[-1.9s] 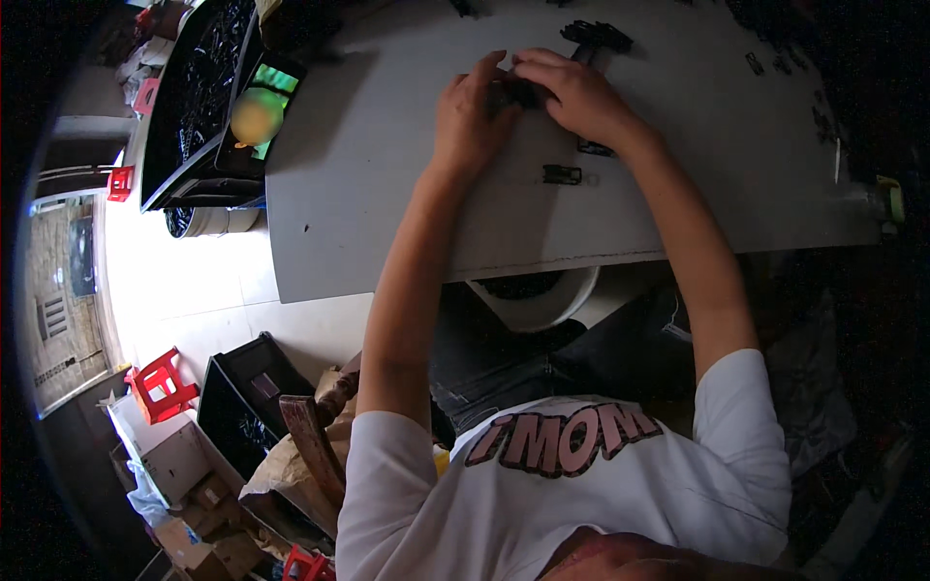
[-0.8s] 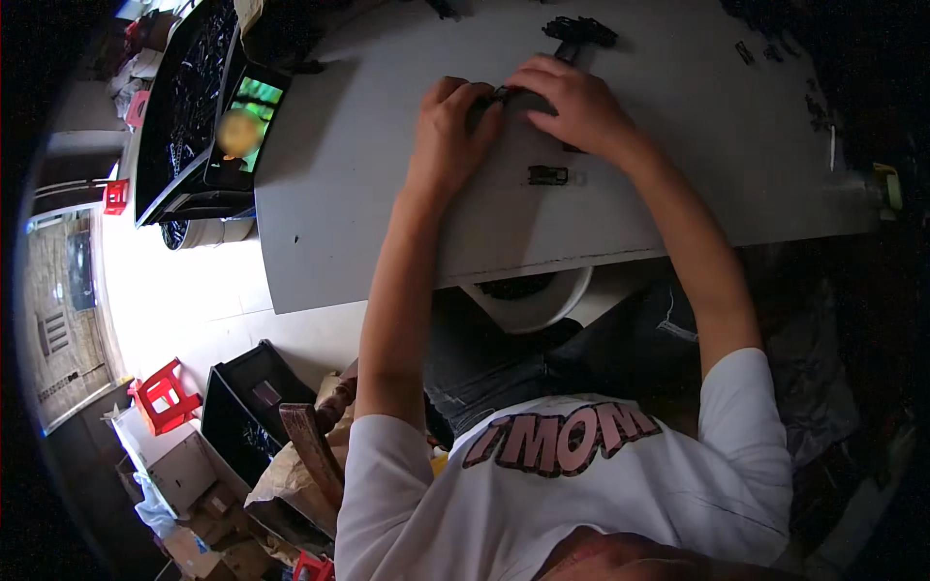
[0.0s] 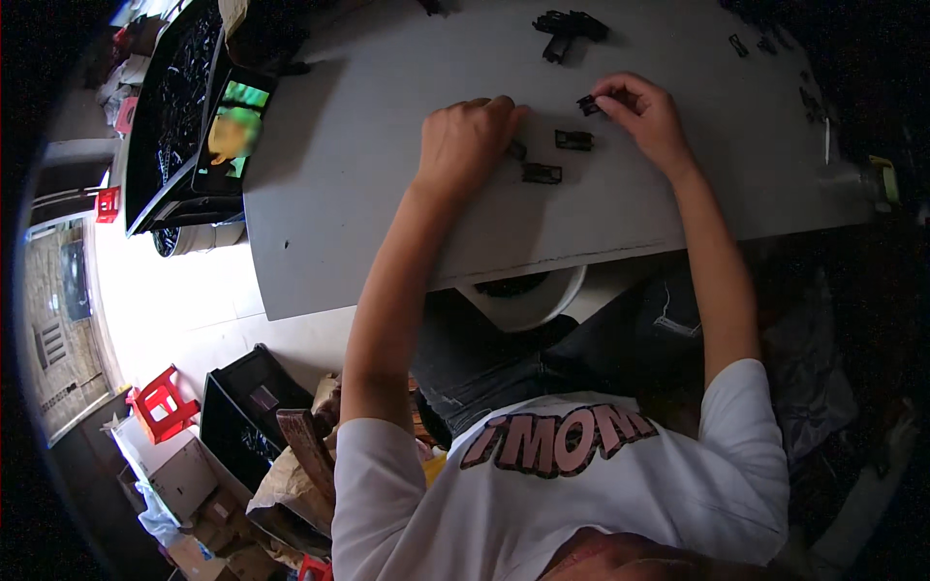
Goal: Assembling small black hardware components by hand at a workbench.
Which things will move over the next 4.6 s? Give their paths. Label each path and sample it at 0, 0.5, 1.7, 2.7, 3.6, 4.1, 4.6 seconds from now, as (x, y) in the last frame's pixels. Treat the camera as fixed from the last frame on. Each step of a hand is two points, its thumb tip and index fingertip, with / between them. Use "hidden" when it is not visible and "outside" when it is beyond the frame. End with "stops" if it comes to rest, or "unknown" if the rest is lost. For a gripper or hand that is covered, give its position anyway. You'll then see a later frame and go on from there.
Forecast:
black slotted clip: (516, 150) (519, 129) (526, 147) stops
black slotted clip: hidden hidden hidden (517, 73) (526, 104) (538, 126) (538, 126)
black slotted clip: hidden hidden hidden (481, 82) (490, 69) (513, 106) (508, 96)
black slotted clip: (557, 48) (557, 48) (598, 60) hidden (598, 52) stops
long black plastic lever: hidden hidden hidden (450, 56) (439, 60) (432, 62) (432, 62)
left hand: (521, 115)/(502, 116) (520, 88)/(486, 108) outside (438, 79)/(446, 56) (486, 83)/(483, 70) (509, 124)/(511, 96) (508, 119)/(514, 99)
right hand: (597, 100)/(595, 90) (586, 141)/(576, 126) (597, 74)/(602, 52) (553, 62)/(565, 43) (538, 92)/(533, 78) (616, 58)/(617, 69) (603, 67)/(616, 77)

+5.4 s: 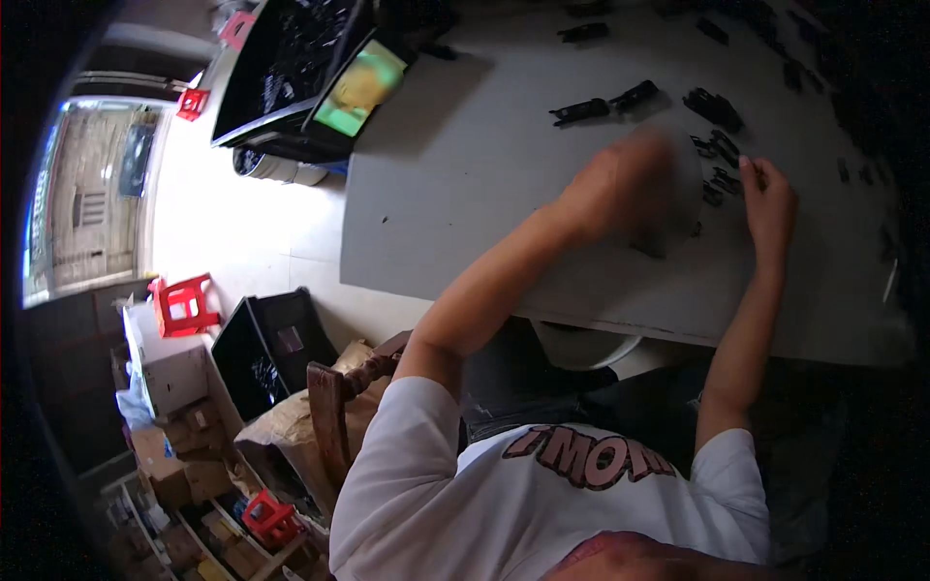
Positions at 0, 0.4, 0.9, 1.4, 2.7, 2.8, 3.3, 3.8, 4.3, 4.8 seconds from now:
black slotted clip: (648, 248) (648, 248) (648, 248) (648, 248) (635, 257) (638, 262) (604, 272) hidden hidden hidden
black slotted clip: (646, 178) (654, 188) (630, 153) stops
long black plastic lever: (580, 112) (580, 112) (584, 109) (574, 135) (567, 283) (574, 278) (586, 276) (601, 269) hidden hidden
long black plastic lever: (634, 97) (634, 97) (634, 97) (634, 97) (634, 97) (634, 97) (634, 97) (634, 97) (616, 76) (591, 254)
black plastic frame piece: (706, 106) (706, 106) (718, 102) (750, 217) (745, 248) (745, 248) (745, 248) (745, 248) (733, 247) (714, 259)
left hand: (659, 194)/(670, 172) (635, 192)/(652, 173) (567, 126)/(571, 101) (560, 147)/(566, 113) (572, 271)/(567, 240) (572, 261)/(573, 239) (598, 264)/(601, 244) (594, 226)/(594, 224) (627, 98)/(617, 56) (585, 252)/(589, 223)
right hand: (738, 155)/(746, 168) (740, 131)/(746, 133) (707, 106)/(711, 88) (750, 215)/(754, 195) (635, 267)/(641, 244) (638, 268)/(644, 245) (613, 282)/(615, 257) (643, 293)/(647, 280) (733, 254)/(737, 222) (718, 259)/(717, 236)

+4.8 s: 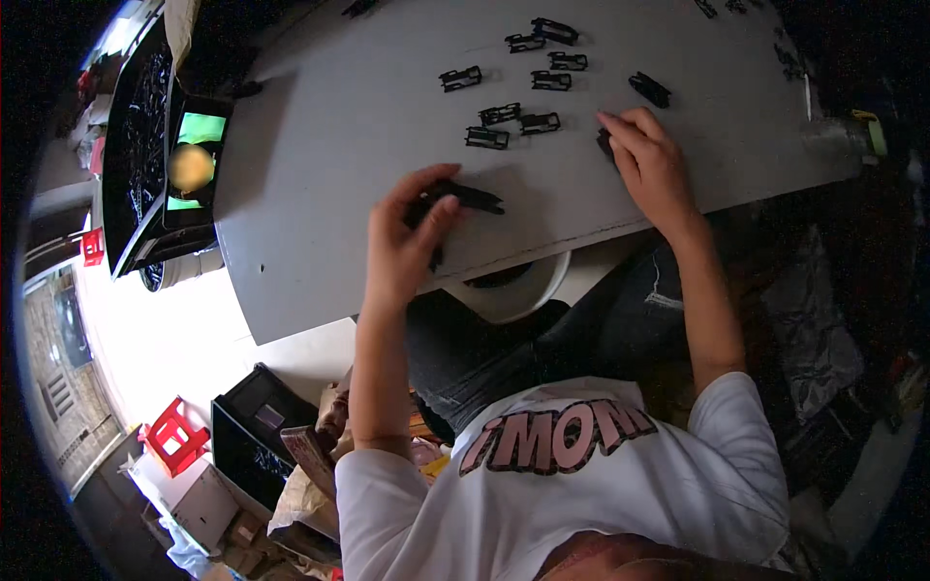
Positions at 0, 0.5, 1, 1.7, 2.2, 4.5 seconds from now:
black slotted clip: (539, 123) (539, 123) (547, 127) (527, 201) (521, 214) hidden
long black plastic lever: (465, 196) (485, 206) (492, 201) (485, 202) (477, 211) hidden
black plastic frame piece: (606, 142) (569, 122) hidden hidden hidden hidden
left hand: (456, 197)/(451, 167) (481, 222)/(481, 190) (486, 215)/(484, 183) (491, 217)/(486, 180) (491, 219)/(482, 188) (425, 191)/(433, 166)
right hand: (613, 142)/(602, 120) (566, 128)/(557, 100) (557, 140)/(548, 111) (530, 208)/(514, 177) (524, 226)/(506, 190) (502, 152)/(504, 119)

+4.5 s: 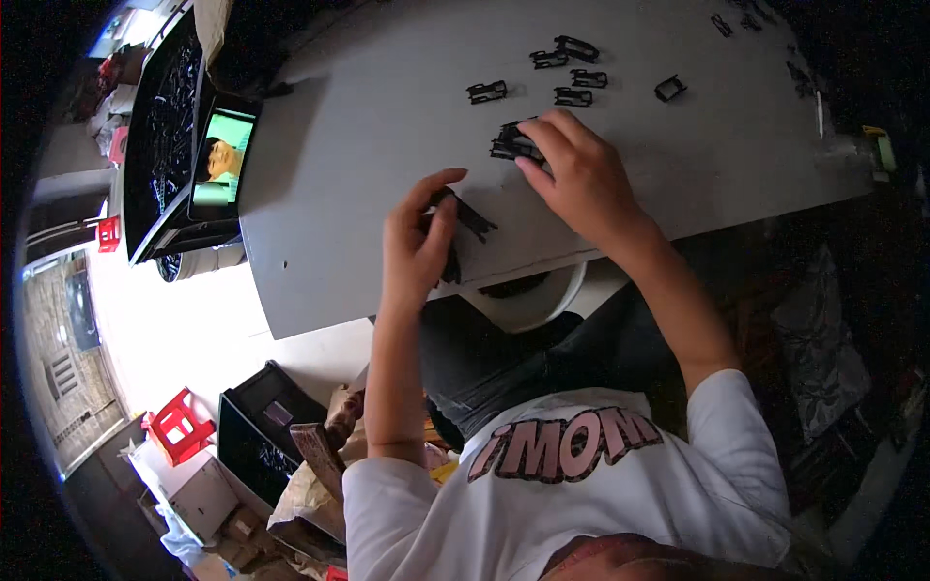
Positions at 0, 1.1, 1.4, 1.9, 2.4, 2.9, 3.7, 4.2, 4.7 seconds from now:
black slotted clip: (511, 148) (500, 207) (516, 240) hidden hidden hidden hidden hidden hidden
black plastic frame piece: (670, 89) (670, 89) (670, 89) (670, 89) (672, 93) (645, 148) (639, 148) (638, 148) (610, 156)
long black plastic lever: (465, 214) (471, 210) (485, 234) (538, 306) (552, 308) (557, 302) hidden hidden hidden
left hand: (450, 197)/(458, 175) (471, 208)/(474, 187) (500, 239)/(493, 211) (533, 311)/(532, 284) (535, 301)/(542, 279) (542, 304)/(546, 281) (300, 36)/(265, 33) (322, 46)/(303, 43) (408, 140)/(391, 123)
right hand: (525, 164)/(528, 132) (513, 217)/(499, 188) (523, 257)/(513, 221) (561, 333)/(566, 308) (686, 102)/(676, 76) (646, 142)/(646, 127) (658, 157)/(654, 147) (654, 154)/(652, 141) (606, 161)/(616, 140)

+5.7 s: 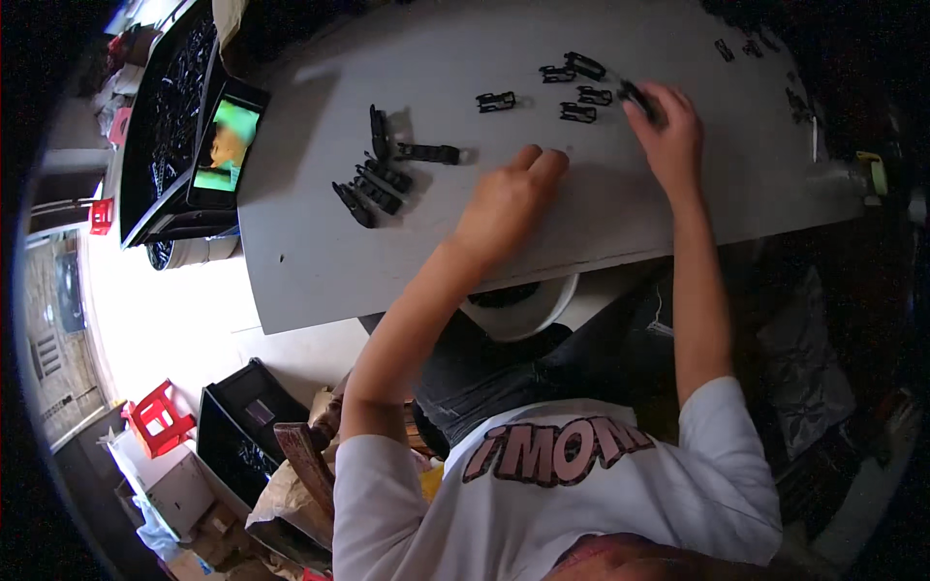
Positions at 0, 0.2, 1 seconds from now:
black plastic frame piece: (636, 99) (629, 84) (613, 173)
left hand: (552, 189)/(554, 169) (559, 183)/(546, 176) (533, 150)/(528, 148)
right hand: (626, 103)/(637, 88) (622, 94)/(632, 75) (593, 63)/(596, 45)

